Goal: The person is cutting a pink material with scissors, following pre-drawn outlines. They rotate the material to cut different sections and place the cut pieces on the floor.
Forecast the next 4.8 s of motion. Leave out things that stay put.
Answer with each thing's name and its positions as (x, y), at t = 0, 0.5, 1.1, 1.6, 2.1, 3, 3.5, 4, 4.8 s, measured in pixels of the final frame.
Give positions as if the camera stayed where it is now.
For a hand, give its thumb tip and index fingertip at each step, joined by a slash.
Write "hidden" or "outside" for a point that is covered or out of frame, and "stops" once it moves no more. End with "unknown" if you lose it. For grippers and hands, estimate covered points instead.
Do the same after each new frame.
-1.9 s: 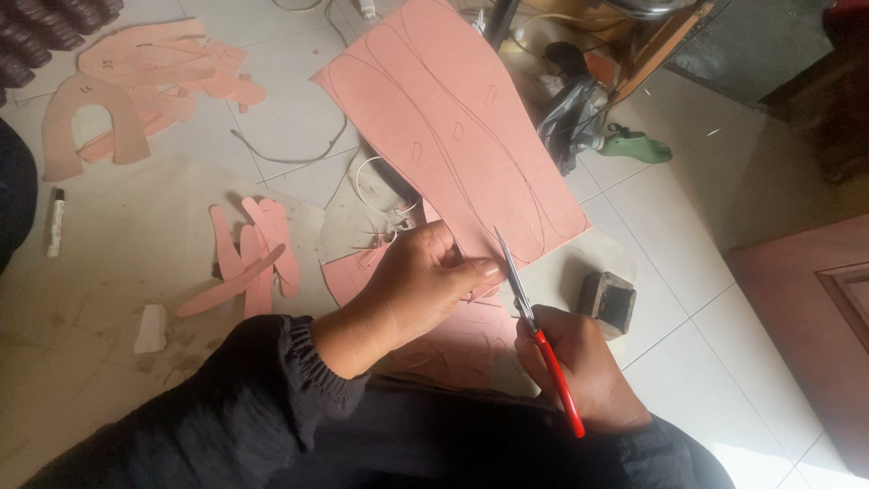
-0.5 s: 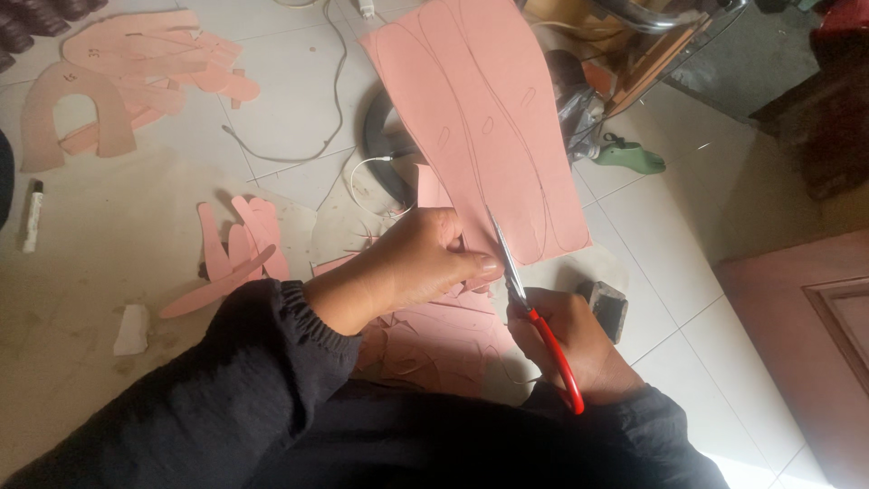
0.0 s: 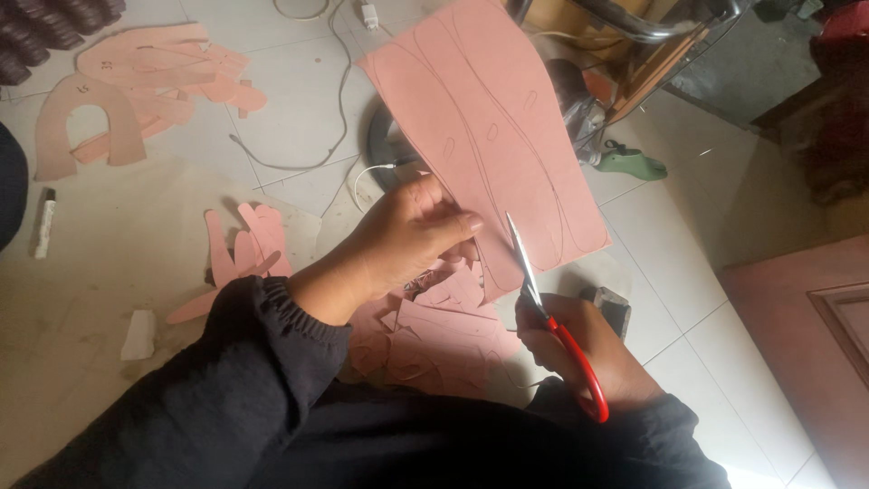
pink sheet with drawn outlines: (486, 147) (501, 146) (492, 161) (487, 158) (480, 153) (494, 172) (490, 168) (508, 192) (498, 186)
red-handled scissors: (546, 316) (541, 323) (532, 325) (535, 325) (527, 321) (534, 325) (540, 323) stops
left hand: (481, 221)/(484, 214) (480, 225)/(485, 200) (476, 241)/(479, 225) (480, 240)/(469, 221) (476, 236)/(464, 218) (485, 258)/(466, 256) (474, 221)/(479, 214) (496, 249)/(497, 239) (490, 242)/(491, 234)
right hand: (526, 335)/(532, 344) (528, 358)/(520, 369) (517, 346)/(509, 358) (517, 340)/(524, 359) (513, 333)/(521, 360) (521, 340)/(526, 359) (523, 340)/(526, 351) (517, 343)/(515, 302) (508, 328)/(513, 285)

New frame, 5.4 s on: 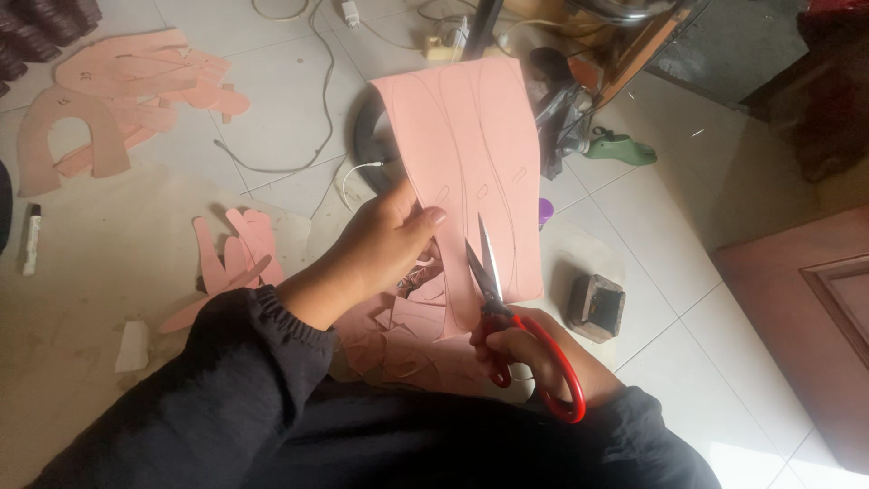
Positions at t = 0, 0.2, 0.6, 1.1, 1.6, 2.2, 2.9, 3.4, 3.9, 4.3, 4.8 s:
pink sheet with drawn outlines: (468, 183) (487, 209) (490, 208) (490, 204) (487, 206) (500, 216) (489, 206) (501, 228) (495, 223) (502, 242) (498, 240)
red-handled scissors: (504, 314) (506, 313) (512, 316) (514, 315) (512, 315) (522, 316) (521, 308) (522, 320) stops
left hand: (440, 214)/(445, 189) (456, 240)/(457, 236) (462, 248)/(471, 249) (467, 245)/(467, 251) (465, 243)/(466, 247) (480, 256)/(478, 260) (473, 236)/(474, 238) (477, 244)/(479, 247) (474, 238)/(476, 241) (485, 258)/(477, 261) (484, 259)/(484, 258)
right hand: (501, 338)/(488, 354) (494, 339)/(480, 347) (494, 328)/(475, 327) (503, 340)/(486, 323) (505, 368)/(489, 330) (485, 352)/(498, 334) (494, 331)/(495, 324) (496, 338)/(499, 327) (496, 341)/(498, 333) (493, 346)/(486, 308) (499, 338)/(498, 328)

